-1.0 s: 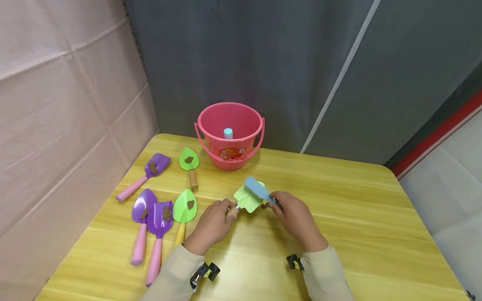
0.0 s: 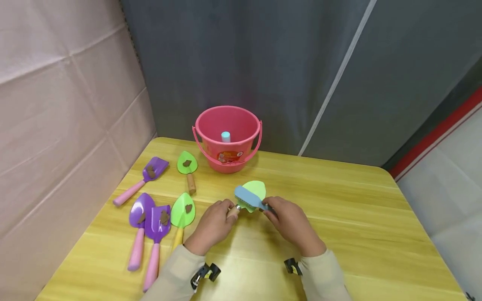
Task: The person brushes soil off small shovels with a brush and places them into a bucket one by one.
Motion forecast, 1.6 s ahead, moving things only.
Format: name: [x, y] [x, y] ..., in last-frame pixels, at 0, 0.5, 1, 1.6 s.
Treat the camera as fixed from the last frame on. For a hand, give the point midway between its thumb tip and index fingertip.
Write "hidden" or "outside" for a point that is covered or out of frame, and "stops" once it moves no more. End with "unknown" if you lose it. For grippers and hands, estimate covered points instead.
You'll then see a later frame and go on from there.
blue brush: [252, 200] [277, 186] [263, 194] [288, 184]
pale green shovel with wooden handle: [245, 205] [247, 200] [245, 201] [248, 139]
left hand: [235, 214] [237, 214] [236, 214] [236, 147]
right hand: [265, 209] [281, 199] [272, 206] [293, 196]

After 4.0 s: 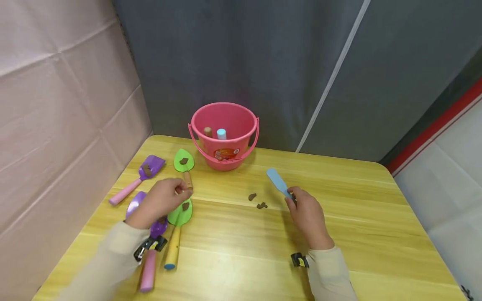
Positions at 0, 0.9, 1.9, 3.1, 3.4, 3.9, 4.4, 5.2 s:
blue brush: [281, 184] [281, 185] [254, 202] [265, 198] [273, 195] [256, 200] [256, 199] [251, 203]
green shovel with yellow handle: [178, 224] [182, 224] [242, 206] [239, 209] stops
left hand: [189, 194] [174, 244] [234, 217] [231, 222] [228, 222] [230, 220] stops
right hand: [287, 197] [287, 198] [265, 213] [275, 210] [282, 206] [266, 211] [266, 210] [262, 213]

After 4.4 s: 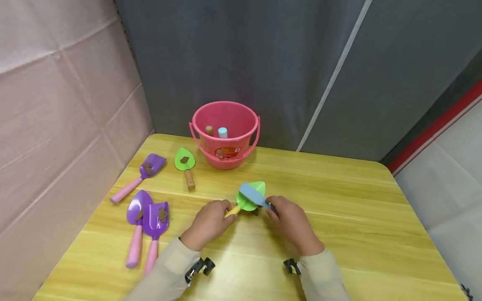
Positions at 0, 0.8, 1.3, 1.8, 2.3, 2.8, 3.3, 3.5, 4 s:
blue brush: [257, 197] [252, 202] [254, 198] [269, 190] [263, 195] [250, 204] [269, 192] [280, 187] [283, 187]
green shovel with yellow handle: [240, 207] [239, 207] [239, 207] [239, 207] [239, 207] [238, 207] [238, 206] [237, 203] [241, 162]
left hand: [233, 217] [232, 217] [231, 218] [231, 219] [231, 218] [231, 217] [230, 218] [229, 213] [226, 168]
right hand: [267, 208] [264, 212] [266, 209] [275, 203] [272, 206] [262, 213] [279, 203] [287, 199] [290, 199]

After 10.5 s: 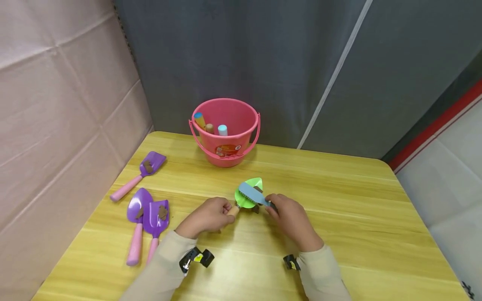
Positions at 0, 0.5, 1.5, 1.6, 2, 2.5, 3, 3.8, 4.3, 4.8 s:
blue brush: [256, 196] [265, 192] [263, 190] [267, 186] [256, 195] [256, 198] [271, 185] [260, 192] [266, 189] [275, 184]
left hand: [231, 220] [231, 221] [230, 221] [230, 221] [231, 221] [232, 222] [232, 222] [232, 222] [231, 221] [229, 207]
right hand: [267, 207] [275, 202] [272, 201] [274, 200] [267, 206] [267, 207] [277, 199] [270, 203] [275, 201] [282, 196]

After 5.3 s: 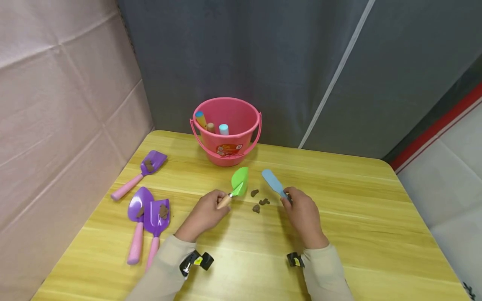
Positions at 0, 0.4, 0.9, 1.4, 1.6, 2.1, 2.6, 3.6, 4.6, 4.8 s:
blue brush: [276, 184] [271, 183] [248, 194] [278, 183] [262, 185] [271, 186] [251, 197] [257, 193] [270, 186] [263, 186]
bright green pointed shovel with wooden handle: [235, 191] [236, 191] [241, 196] [244, 198] stops
left hand: [228, 204] [228, 204] [234, 210] [236, 213] stops
right hand: [284, 197] [279, 196] [259, 205] [283, 195] [272, 197] [279, 198] [264, 205] [267, 204] [277, 198] [271, 198]

